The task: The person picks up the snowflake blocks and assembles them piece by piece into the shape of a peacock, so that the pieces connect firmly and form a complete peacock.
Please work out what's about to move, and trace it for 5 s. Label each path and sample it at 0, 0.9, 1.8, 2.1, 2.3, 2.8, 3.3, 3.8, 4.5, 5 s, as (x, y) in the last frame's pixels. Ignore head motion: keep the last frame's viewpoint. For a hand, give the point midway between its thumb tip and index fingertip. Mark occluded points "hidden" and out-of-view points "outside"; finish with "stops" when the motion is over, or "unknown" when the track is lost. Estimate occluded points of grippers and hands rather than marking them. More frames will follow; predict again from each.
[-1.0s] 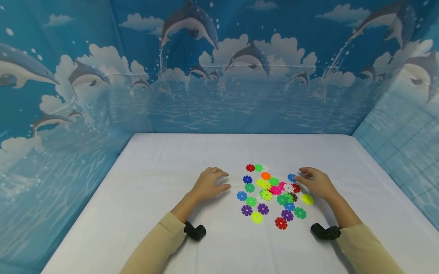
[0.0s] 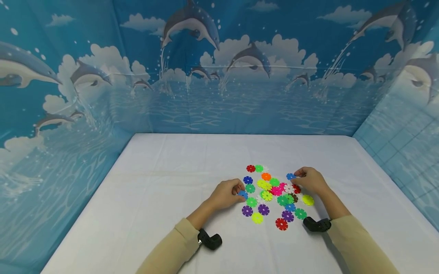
light blue snowflake block: (243, 196) (242, 195) (233, 190) (233, 190) (232, 191) (232, 196) (231, 197) (233, 196) (231, 193) (231, 192)
light blue snowflake block: (291, 177) (281, 173) (254, 181) (244, 187) (240, 189) (238, 192) (237, 194) (239, 190) (234, 185) (233, 183)
left hand: (252, 196) (250, 192) (239, 189) (239, 188) (237, 188) (237, 193) (237, 195) (239, 196) (238, 192) (237, 192)
right hand: (301, 179) (289, 175) (262, 181) (252, 187) (248, 190) (245, 195) (243, 196) (245, 189) (285, 182) (293, 187)

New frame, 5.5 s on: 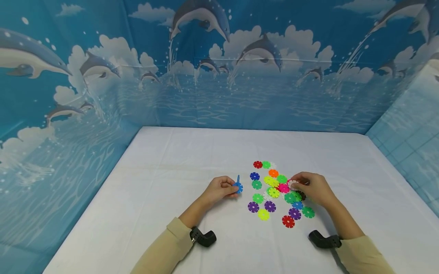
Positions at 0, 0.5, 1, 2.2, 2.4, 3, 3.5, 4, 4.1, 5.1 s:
white snowflake block: (292, 184) (269, 182) (252, 182) (244, 189) (245, 187) (245, 183) (242, 180) stops
red snowflake block: (304, 187) (304, 187) (304, 187) (304, 187) (304, 187) (304, 187) (304, 187) (303, 184) (304, 184) (267, 179)
right hand: (297, 183) (276, 182) (259, 183) (251, 190) (252, 187) (284, 185) (306, 185) (309, 187) (309, 187) (273, 182)

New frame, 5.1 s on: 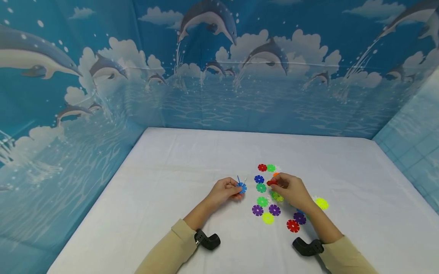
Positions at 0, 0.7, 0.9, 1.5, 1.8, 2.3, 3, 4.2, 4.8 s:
light blue snowflake block: (242, 188) (245, 192) (246, 194) (245, 198) (245, 197) (246, 197) (246, 196) (245, 194) (245, 192)
light blue snowflake block: (239, 180) (242, 183) (242, 185) (242, 189) (242, 188) (242, 187) (242, 189) (240, 186) (239, 185)
red snowflake block: (272, 183) (254, 190) (254, 192) (252, 198) (251, 197) (252, 194) (252, 194) (250, 189) (250, 188)
yellow snowflake block: (322, 204) (322, 204) (322, 204) (322, 204) (322, 204) (322, 204) (322, 204) (324, 200) (306, 195)
left hand: (247, 189) (250, 192) (249, 194) (249, 197) (248, 197) (249, 196) (249, 199) (248, 196) (248, 193)
right hand: (277, 185) (258, 192) (257, 194) (257, 200) (256, 198) (256, 197) (283, 190) (327, 201) (308, 196)

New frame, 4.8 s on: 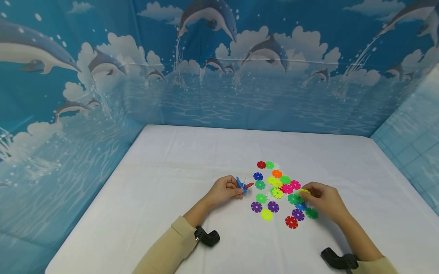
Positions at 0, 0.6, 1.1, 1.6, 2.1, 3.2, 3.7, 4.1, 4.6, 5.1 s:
yellow snowflake block: (305, 192) (268, 190) (254, 187) (251, 187) (250, 191) (252, 183) stops
right hand: (306, 193) (273, 192) (258, 190) (256, 190) (255, 194) (256, 185) (275, 188) (301, 189) (317, 196) (320, 195)

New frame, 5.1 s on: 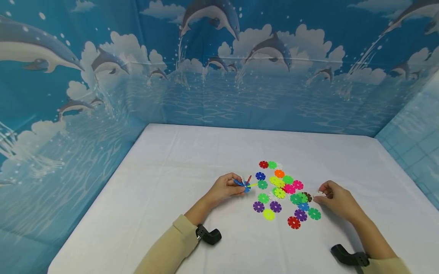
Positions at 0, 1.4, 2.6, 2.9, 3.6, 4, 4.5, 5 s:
white snowflake block: (319, 194) (256, 191) (252, 193) (252, 193) (251, 192) (251, 188) stops
right hand: (323, 195) (262, 195) (259, 197) (258, 197) (258, 195) (261, 192) (295, 192) (315, 210)

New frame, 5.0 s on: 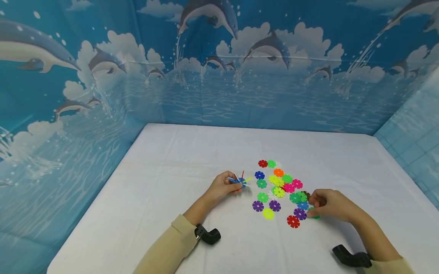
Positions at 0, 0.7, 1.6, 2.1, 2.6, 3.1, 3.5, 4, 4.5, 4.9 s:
green snowflake block: (313, 212) (293, 197) (258, 190) (256, 192) (255, 192) (256, 192) (256, 194) (255, 190) (252, 186) (250, 186)
right hand: (314, 210) (298, 196) (265, 191) (263, 192) (262, 193) (262, 192) (266, 192) (289, 190) (300, 197) (295, 196)

